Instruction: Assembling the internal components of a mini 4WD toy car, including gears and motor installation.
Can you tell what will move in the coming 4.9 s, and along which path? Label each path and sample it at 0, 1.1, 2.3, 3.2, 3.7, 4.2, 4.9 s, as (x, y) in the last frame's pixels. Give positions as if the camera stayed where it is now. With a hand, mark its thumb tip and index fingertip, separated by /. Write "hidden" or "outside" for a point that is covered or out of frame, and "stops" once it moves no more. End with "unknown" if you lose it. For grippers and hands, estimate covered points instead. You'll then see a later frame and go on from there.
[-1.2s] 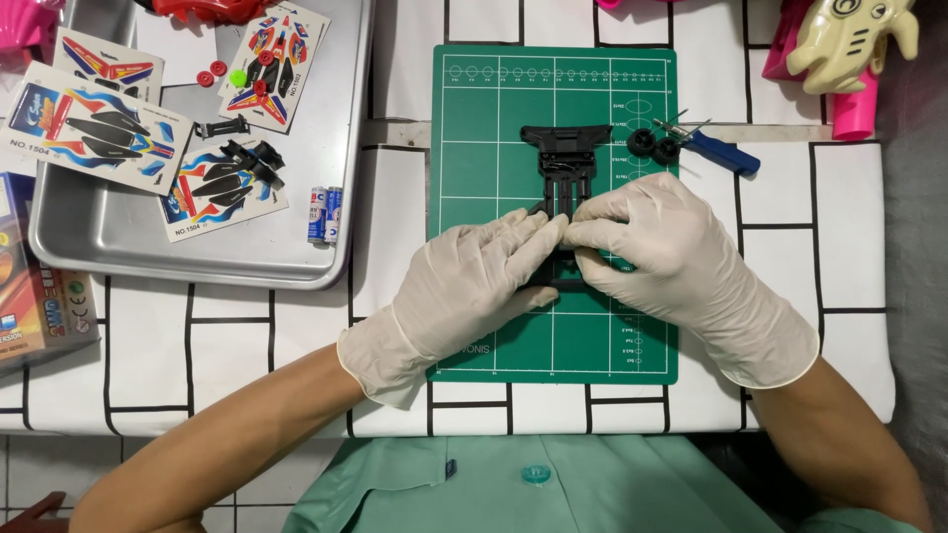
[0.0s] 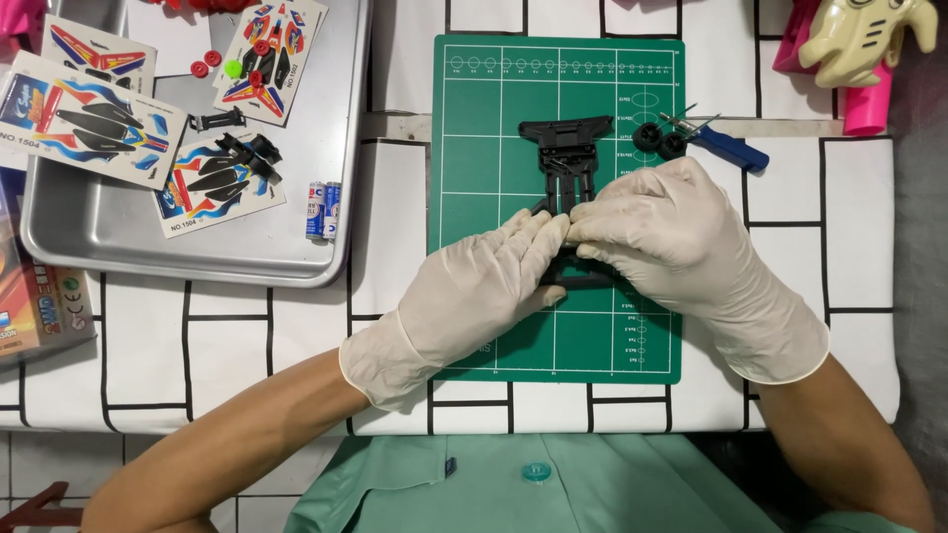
black plastic gear cover: (249, 157) (249, 157) (249, 157) (249, 157) (249, 157) (249, 157) (254, 122)
left hand: (560, 283)/(561, 221) (571, 256)/(545, 179) (583, 243)/(550, 144) (551, 207)/(533, 135) (404, 119)/(426, 118) (191, 123)/(195, 91) (249, 142)/(248, 110)
right hand: (564, 236)/(573, 228) (589, 191)/(591, 198) (568, 206)/(589, 188) (567, 235)/(565, 230) (571, 229)/(564, 235) (571, 225)/(563, 234) (564, 232)/(560, 233)

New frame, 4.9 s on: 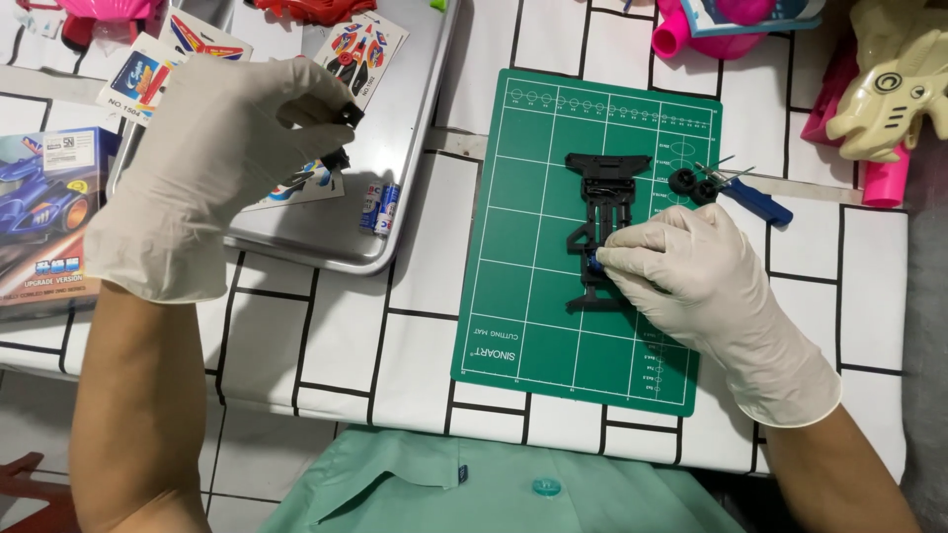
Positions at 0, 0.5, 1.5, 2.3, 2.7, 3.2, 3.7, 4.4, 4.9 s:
black plastic gear cover: (345, 118) (584, 187) (614, 189) (603, 185) stops
small silver and blue motor: (597, 261) (622, 260) (611, 259) (591, 268) stops
left hand: (334, 135)/(341, 107) (586, 207)/(609, 167) (575, 261)/(585, 214) (565, 228)/(582, 170) (568, 232)/(588, 177) (567, 229)/(587, 177) (568, 222)/(589, 175) (569, 220)/(585, 175) (573, 228)/(582, 156)
right hand: (602, 257)/(598, 257) (641, 247)/(645, 230) (640, 197)/(647, 190) (619, 200)/(621, 193) (617, 199)/(619, 190) (622, 193)/(618, 186) (621, 191)/(617, 184) (625, 191)/(615, 186) (631, 204)/(613, 185)

